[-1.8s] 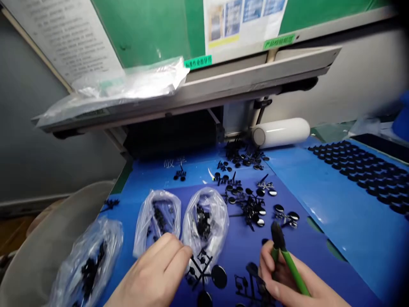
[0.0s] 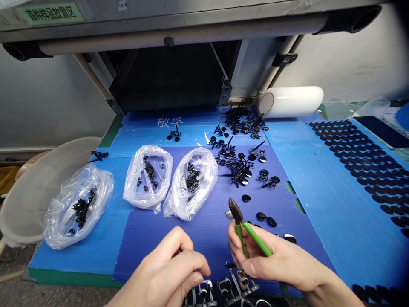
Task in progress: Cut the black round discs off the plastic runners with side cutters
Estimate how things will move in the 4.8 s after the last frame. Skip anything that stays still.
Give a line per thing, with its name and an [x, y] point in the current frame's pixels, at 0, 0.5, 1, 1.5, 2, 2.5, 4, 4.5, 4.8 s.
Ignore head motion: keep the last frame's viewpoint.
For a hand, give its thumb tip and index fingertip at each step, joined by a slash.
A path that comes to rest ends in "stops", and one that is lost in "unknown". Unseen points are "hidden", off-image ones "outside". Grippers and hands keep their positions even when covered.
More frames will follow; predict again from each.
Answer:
green-handled side cutters: [243, 226] [244, 225] [245, 227] [292, 220] [289, 224] [283, 225] [276, 228] [271, 228] [273, 232]
black plastic runner with discs: [202, 295] [209, 298] [208, 302] [227, 265] [228, 278] [226, 283] [226, 289] [229, 286] [234, 289]
black plastic runner with discs: [242, 293] [244, 295] [244, 298] [274, 276] [273, 282] [269, 284] [268, 293] [265, 296] [267, 300]
left hand: [198, 266]/[208, 281] [207, 285]/[225, 281] [201, 279]/[224, 270] [225, 242]/[241, 239] [236, 266]/[256, 259] [233, 272]/[253, 267] [228, 272]/[229, 289] [240, 271]/[250, 261] [249, 271]/[261, 273]
right hand: [247, 270]/[241, 248] [245, 272]/[243, 251] [244, 271]/[242, 251] [291, 256]/[278, 241] [291, 261]/[277, 244] [284, 263]/[270, 244] [277, 275]/[270, 249] [272, 275]/[266, 248] [274, 281]/[267, 252]

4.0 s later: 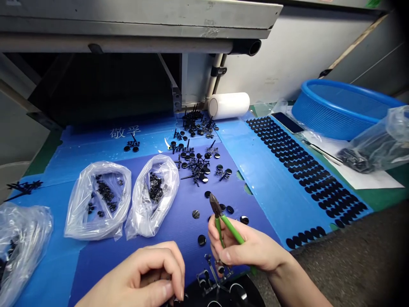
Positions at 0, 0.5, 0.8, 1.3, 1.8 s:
green-handled side cutters: [222, 218] [217, 220] [219, 223] [213, 224] [212, 224]
black plastic runner with discs: [176, 301] [182, 295] [187, 295] [172, 301] [172, 304]
black plastic runner with discs: [217, 283] [214, 287] [216, 291] [211, 295] [209, 295]
left hand: [178, 281]/[180, 298] [192, 273]/[201, 259] [200, 269]/[211, 266] [198, 273]/[203, 266] [196, 277]/[199, 266]
right hand: [223, 262]/[219, 239] [219, 264]/[215, 240] [221, 269]/[215, 243] [215, 267]/[210, 245] [212, 269]/[209, 247]

